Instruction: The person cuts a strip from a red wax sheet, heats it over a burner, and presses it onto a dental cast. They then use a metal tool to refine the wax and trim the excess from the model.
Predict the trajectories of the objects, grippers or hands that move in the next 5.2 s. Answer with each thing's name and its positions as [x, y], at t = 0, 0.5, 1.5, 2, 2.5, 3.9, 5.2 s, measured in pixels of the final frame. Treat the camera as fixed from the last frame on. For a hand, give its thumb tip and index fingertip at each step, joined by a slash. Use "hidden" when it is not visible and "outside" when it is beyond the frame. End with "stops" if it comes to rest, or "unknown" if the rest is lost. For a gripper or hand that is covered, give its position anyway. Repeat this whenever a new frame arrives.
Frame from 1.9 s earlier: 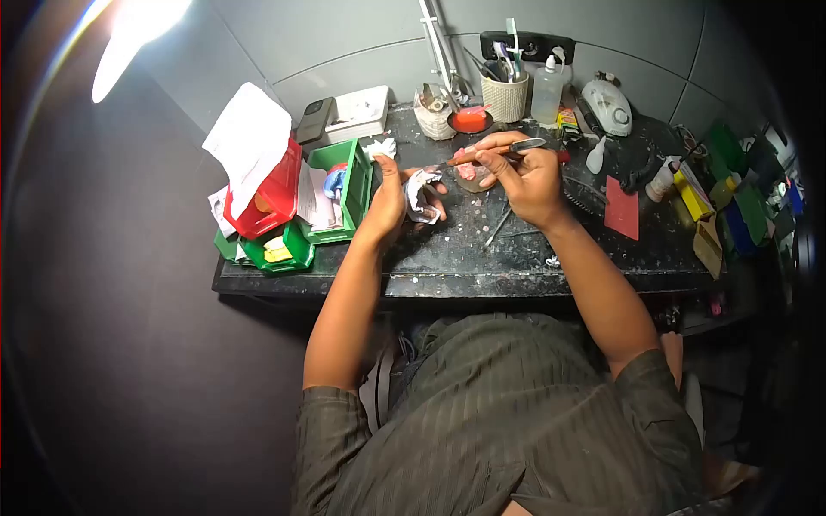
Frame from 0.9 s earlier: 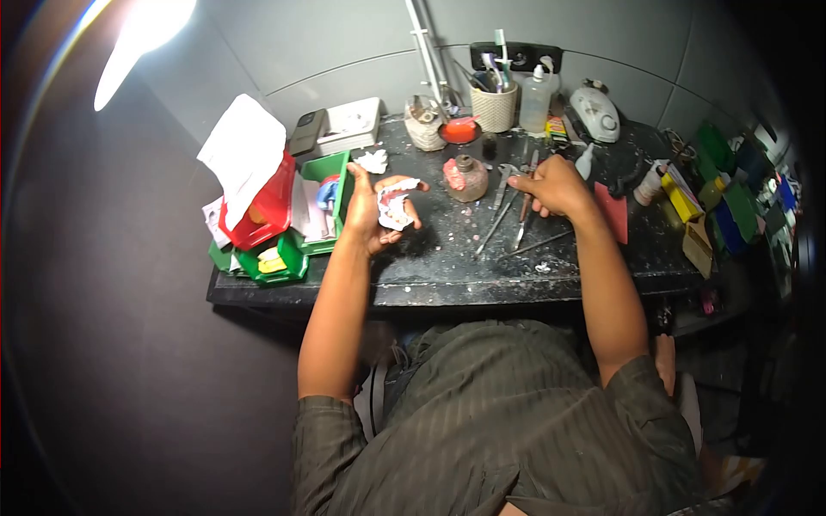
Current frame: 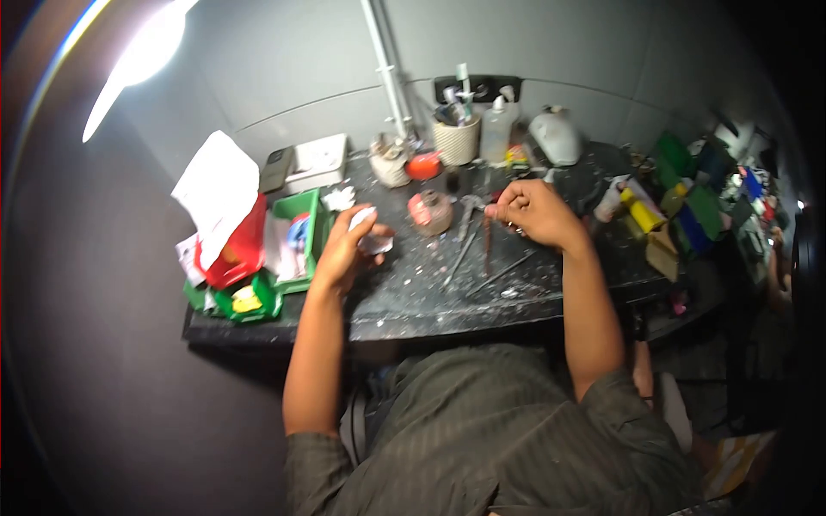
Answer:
white dental cast: [370, 232] [373, 234] [385, 248] stops
red wax sheet: [569, 232] [567, 231] [533, 246] [505, 257] [562, 263] [472, 233] [562, 271]
left hand: [369, 208]/[370, 210] [382, 230]/[370, 229] [483, 236]/[505, 235] [454, 252]/[475, 239] [535, 292]/[514, 226] [415, 195]/[473, 163] [531, 293]/[531, 282]
right hand: [488, 211]/[503, 217] [555, 240]/[579, 234] [537, 281]/[551, 221] [543, 246]/[518, 239] [591, 242]/[569, 238] [515, 457]/[465, 374] [576, 241]/[565, 263]

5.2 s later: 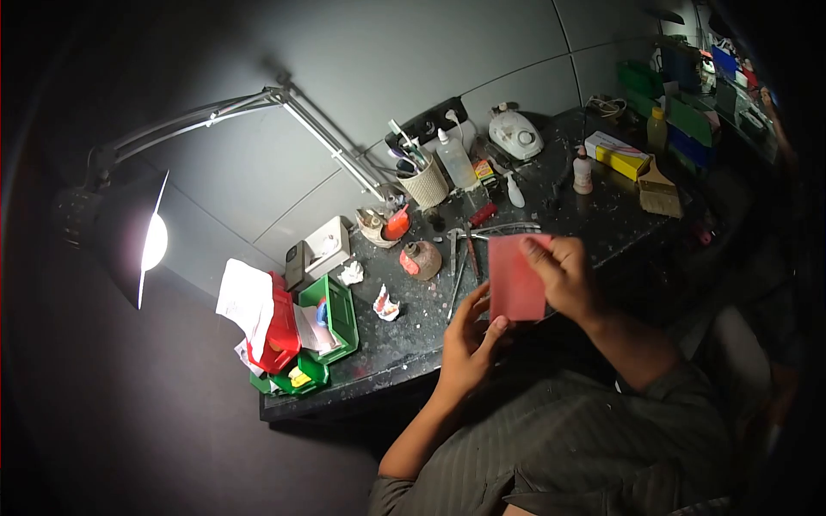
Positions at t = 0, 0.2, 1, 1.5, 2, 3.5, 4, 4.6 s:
red wax sheet: [518, 277] [479, 286] [339, 334] [342, 342] [549, 270] [576, 240] stops
thin metal carving tool: [453, 254] [453, 254] [453, 254] [495, 218] [546, 174] [613, 243] stops
left hand: [496, 307]/[501, 295] [456, 315]/[469, 320] [319, 346]/[331, 360] [322, 353]/[332, 368] [526, 289]/[529, 263] [582, 272]/[575, 250] stops
right hand: [524, 243]/[527, 266] [493, 250]/[495, 264] [466, 271]/[460, 260] [450, 267]/[446, 269] [544, 169]/[529, 155] [588, 238]/[586, 231] stops

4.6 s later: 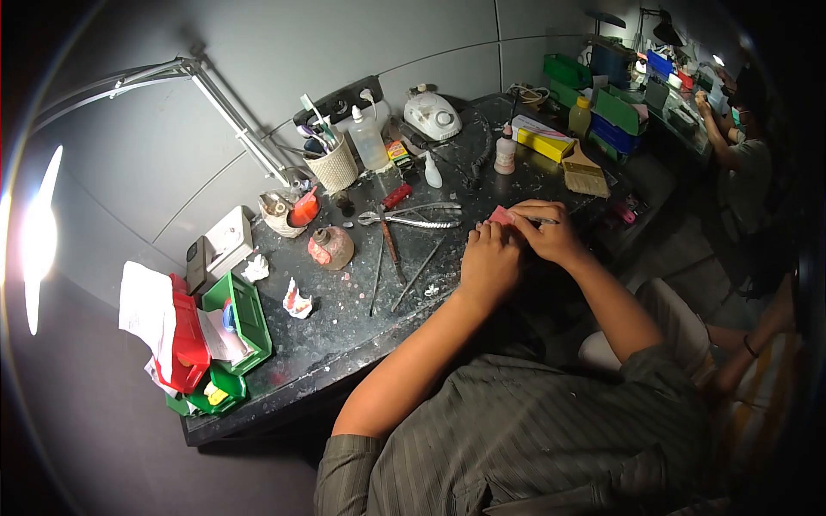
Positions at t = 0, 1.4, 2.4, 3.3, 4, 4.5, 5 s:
thin metal carving tool: [539, 221] [553, 226] [542, 224] [520, 224] [521, 222] [536, 228] [570, 240]
left hand: [512, 251]/[504, 232] [508, 261]/[498, 234] [510, 258]/[491, 244] [513, 259]/[495, 239] [512, 259]/[494, 243] [513, 260]/[491, 244] [519, 259]/[495, 219]
right hand: [515, 216]/[513, 211] [532, 220]/[528, 212] [519, 213]/[516, 207] [502, 223]/[496, 213] [500, 220]/[496, 212] [514, 223]/[512, 216] [551, 235]/[547, 231]

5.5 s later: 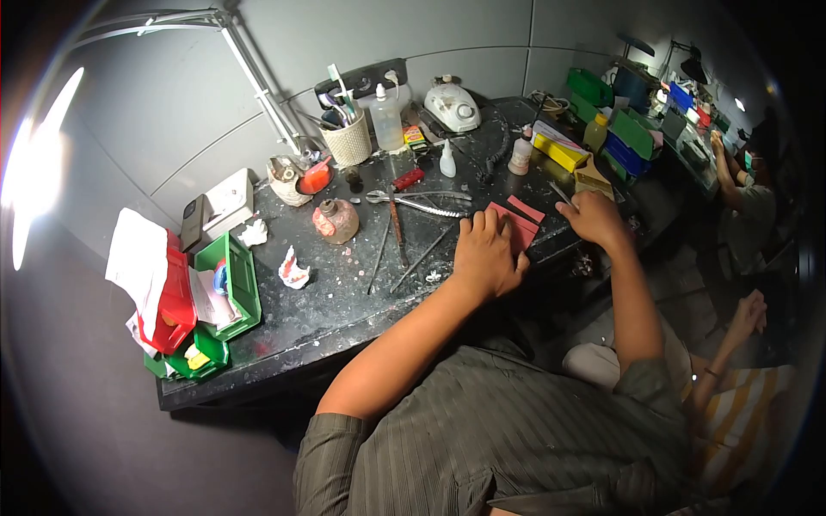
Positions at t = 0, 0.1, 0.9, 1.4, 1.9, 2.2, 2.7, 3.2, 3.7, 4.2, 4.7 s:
white dental cast: [293, 270] [293, 270] [293, 270] [291, 256] [272, 240] [262, 234] [259, 243] [278, 237] [284, 238] [281, 239] [288, 237]
red wax sheet: [516, 228] [518, 228] [492, 228] stops
narrow red wax strip: [525, 209] [525, 209] [483, 199] [319, 202] [300, 206] [309, 200] [302, 207] [313, 197] [325, 197] [302, 213] [317, 196]
left hand: [522, 257]/[504, 216] [521, 257]/[503, 218] [359, 253]/[338, 242] [309, 263]/[279, 253] [286, 239]/[272, 231] [242, 228]/[260, 225] [229, 231]/[253, 233] [253, 231]/[278, 222] [282, 235]/[290, 233] [276, 232]/[289, 239] [284, 247]/[293, 233]
right hand: [558, 204]/[579, 216] [551, 206]/[572, 210] [505, 202]/[508, 196] [355, 192]/[358, 185] [334, 198]/[341, 193] [343, 192]/[353, 188] [335, 197]/[340, 196] [337, 180]/[343, 184] [348, 180]/[354, 184] [334, 189]/[336, 188] [349, 184]/[352, 181]

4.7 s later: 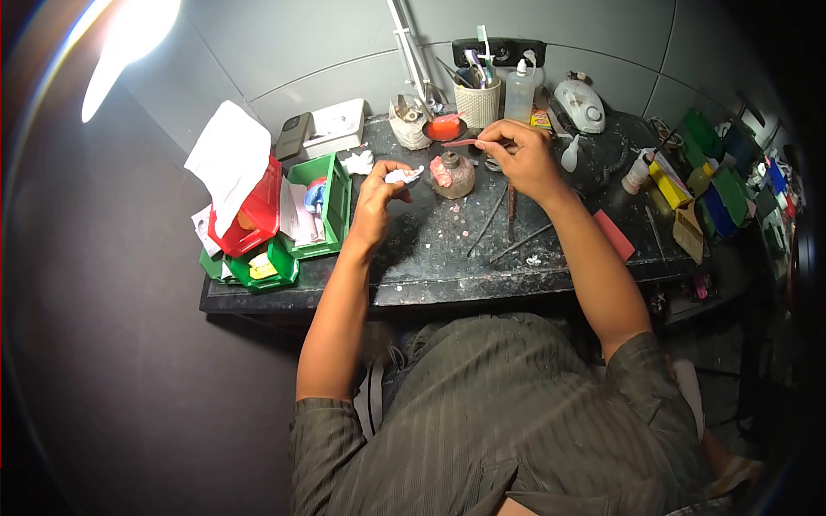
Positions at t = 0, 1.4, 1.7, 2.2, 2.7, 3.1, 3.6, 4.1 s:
white dental cast: [403, 175] [415, 194] [414, 195] [412, 195] [416, 197] [432, 206] [447, 212] [448, 223]
narrow red wax strip: [462, 143] [438, 177] [438, 182] [438, 190] [441, 191] [451, 200] [455, 211] [457, 224]
left hand: [398, 184]/[409, 173] [418, 216]/[422, 183] [418, 213]/[422, 186] [424, 203]/[424, 189] [425, 203]/[425, 193] [429, 216]/[431, 191] [442, 234]/[436, 196] [444, 238]/[443, 205]
right hand: [483, 144]/[486, 143] [463, 168]/[460, 168] [461, 172]/[459, 172] [458, 178]/[458, 178] [458, 181]/[460, 181] [462, 201]/[460, 185] [463, 218]/[457, 191] [470, 235]/[456, 214]

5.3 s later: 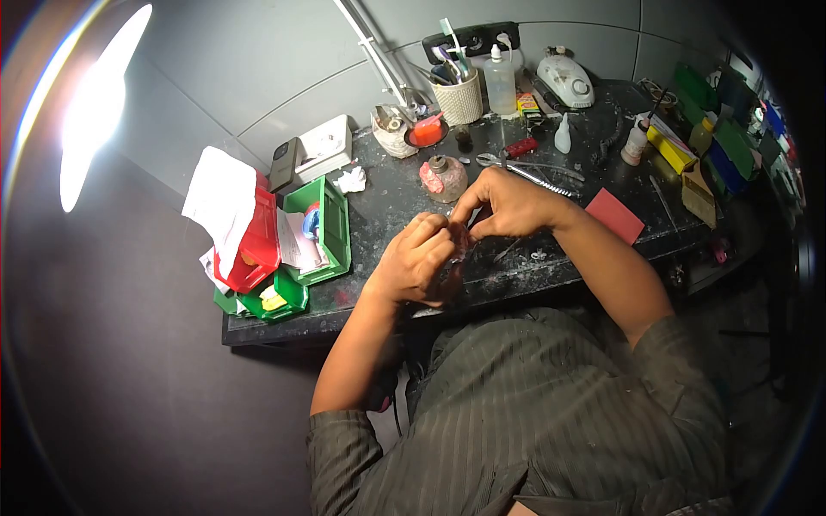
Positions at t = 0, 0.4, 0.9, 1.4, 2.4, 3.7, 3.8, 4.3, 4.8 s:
white dental cast: [456, 245] [455, 241] [439, 238] [439, 236] [445, 225] [427, 203] stops
narrow red wax strip: [462, 240] [462, 235] [465, 246] [465, 243] [464, 228] [420, 201] [422, 198] [407, 198] [412, 187]
left hand: [449, 264]/[455, 245] [455, 254]/[455, 235] [436, 241]/[433, 213] [430, 236]/[430, 211] [427, 212]/[426, 199] [432, 228]/[403, 184] [427, 214]/[412, 188] [412, 211]/[418, 198] [418, 200]/[382, 169]
right hand: [476, 242]/[456, 234] [477, 240]/[461, 234] [461, 248]/[455, 247] [460, 249]/[456, 245] [453, 229]/[455, 234] [443, 208]/[440, 194] [443, 205]/[440, 190] [441, 203]/[434, 192] [440, 199]/[437, 187]

